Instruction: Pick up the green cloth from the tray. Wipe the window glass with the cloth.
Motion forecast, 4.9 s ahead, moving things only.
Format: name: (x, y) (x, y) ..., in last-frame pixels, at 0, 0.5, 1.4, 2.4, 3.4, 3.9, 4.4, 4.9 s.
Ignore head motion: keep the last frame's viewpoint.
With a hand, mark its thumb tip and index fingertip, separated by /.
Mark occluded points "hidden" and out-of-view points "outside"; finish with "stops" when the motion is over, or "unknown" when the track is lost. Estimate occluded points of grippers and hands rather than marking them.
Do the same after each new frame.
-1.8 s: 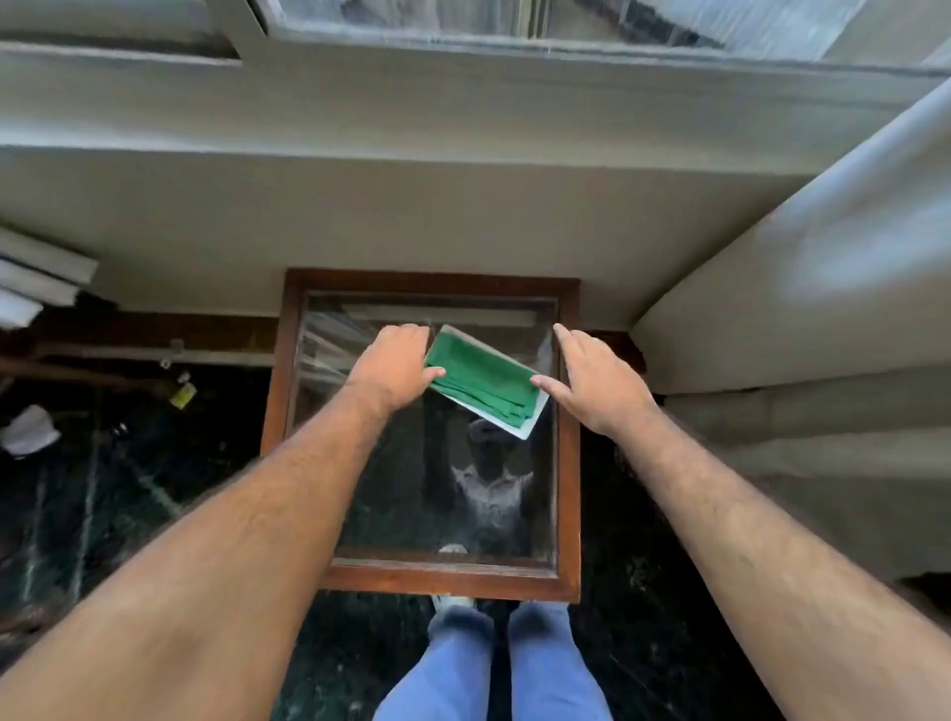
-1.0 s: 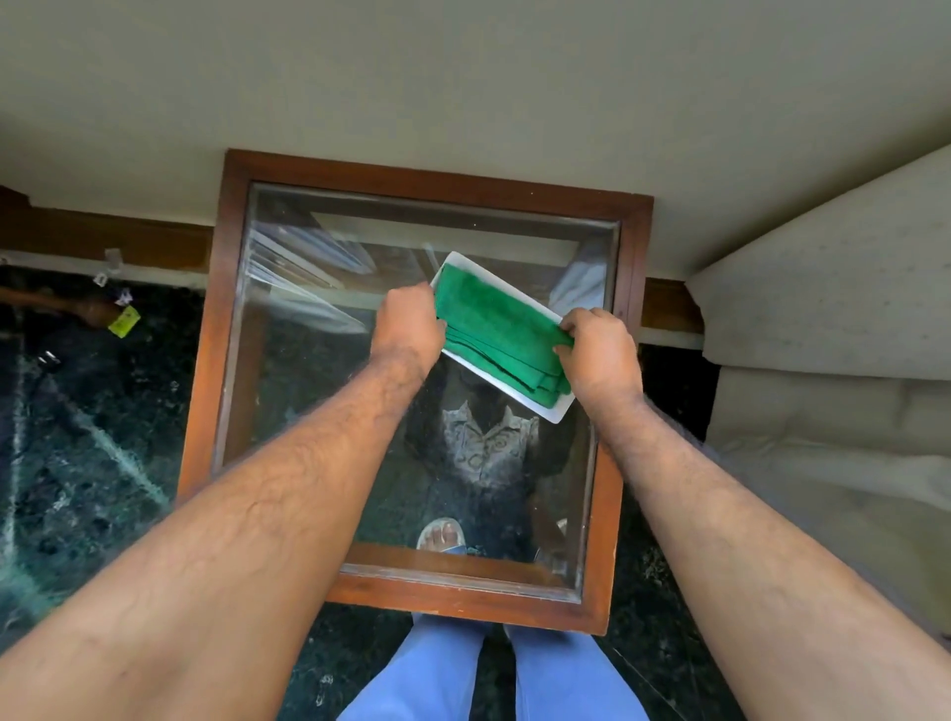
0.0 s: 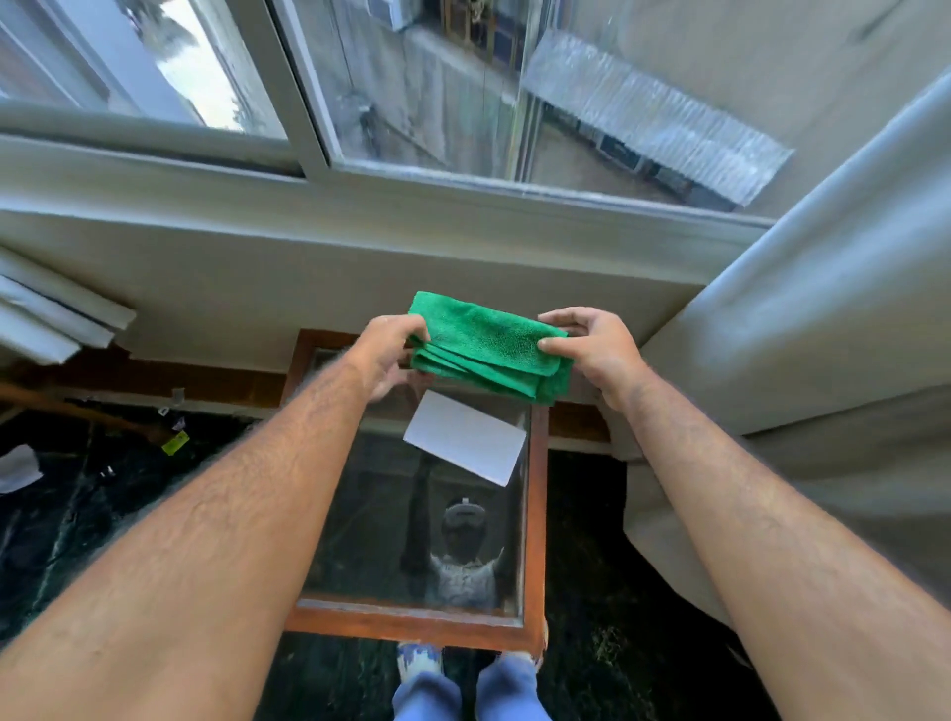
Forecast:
green folded cloth: (487, 346) (527, 80) hidden hidden hidden hidden hidden hidden
left hand: (429, 341)/(436, 332) (416, 55)/(429, 18) unknown
right hand: (540, 354)/(539, 330) (645, 137)/(632, 101) unknown

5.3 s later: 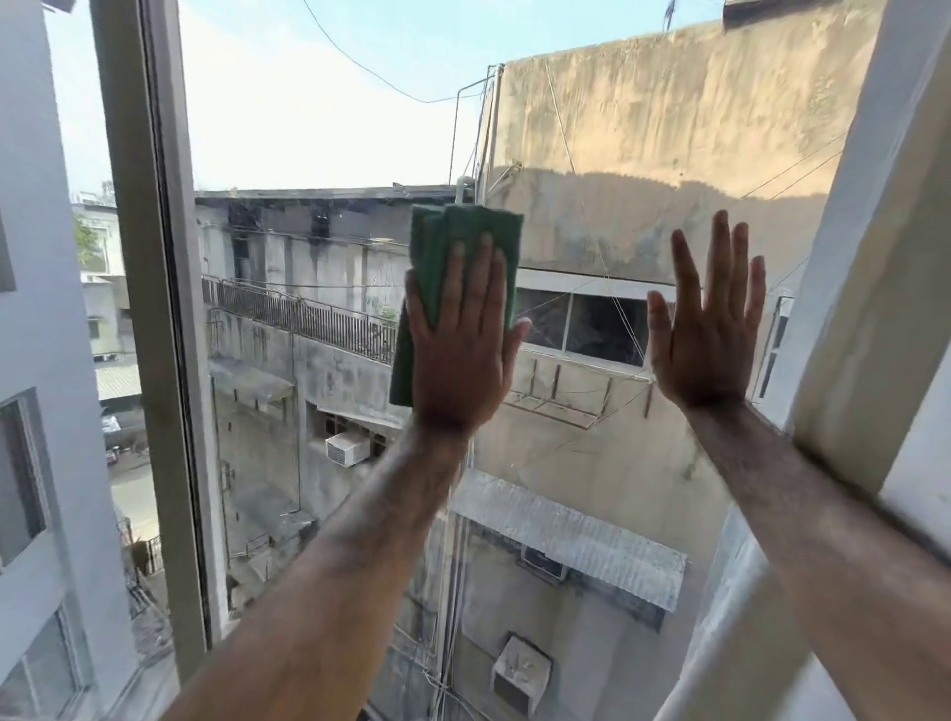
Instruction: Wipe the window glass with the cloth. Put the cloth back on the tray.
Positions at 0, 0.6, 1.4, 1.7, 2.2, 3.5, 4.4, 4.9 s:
green folded cloth: (455, 305) (394, 223) (341, 210) (529, 298) (287, 282) (479, 368) (407, 417) outside
left hand: (526, 315)/(490, 254) (452, 192)/(376, 161) (381, 163)/(302, 146) (590, 317)/(564, 250) (329, 258)/(260, 227) (453, 278)/(463, 252) (330, 335)/(318, 327) outside/(286, 711)
right hand: (660, 284)/(692, 223) (663, 283)/(693, 226) (662, 282)/(694, 224) (662, 283)/(695, 225) (661, 284)/(695, 226) (659, 291)/(691, 235) (502, 433)/(500, 417) outside

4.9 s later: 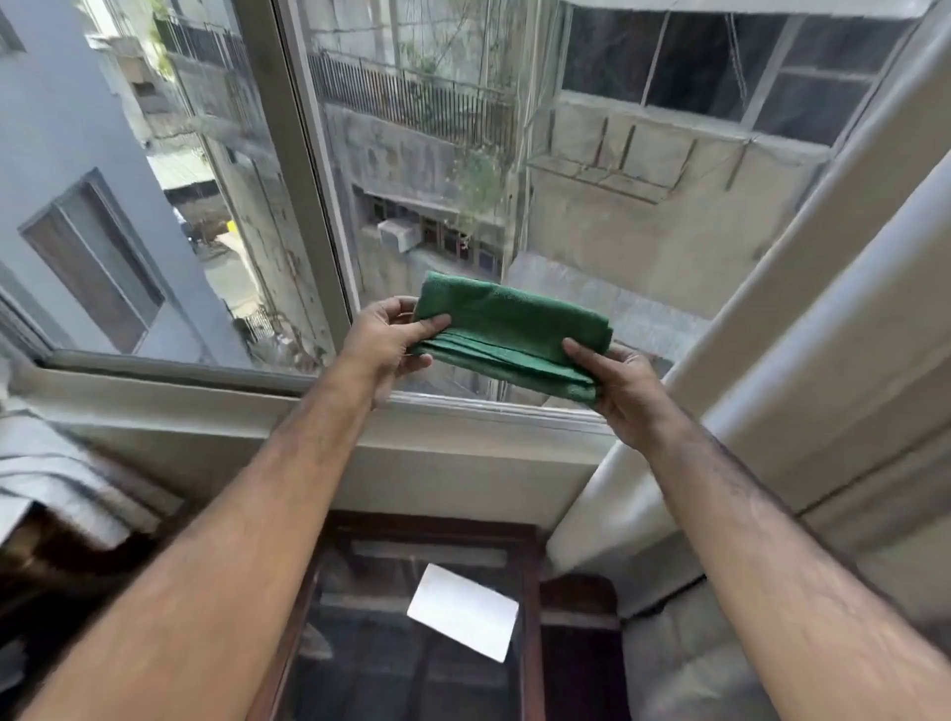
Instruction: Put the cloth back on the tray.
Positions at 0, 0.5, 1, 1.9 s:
green folded cloth: (511, 336) (474, 544) (467, 616) (471, 600)
left hand: (446, 323)/(434, 311) (434, 531)/(430, 518) (426, 605)/(424, 590) (458, 541)/(440, 504)
right hand: (564, 351)/(557, 349) (508, 554)/(509, 545) (497, 634)/(502, 628) (496, 541)/(515, 496)

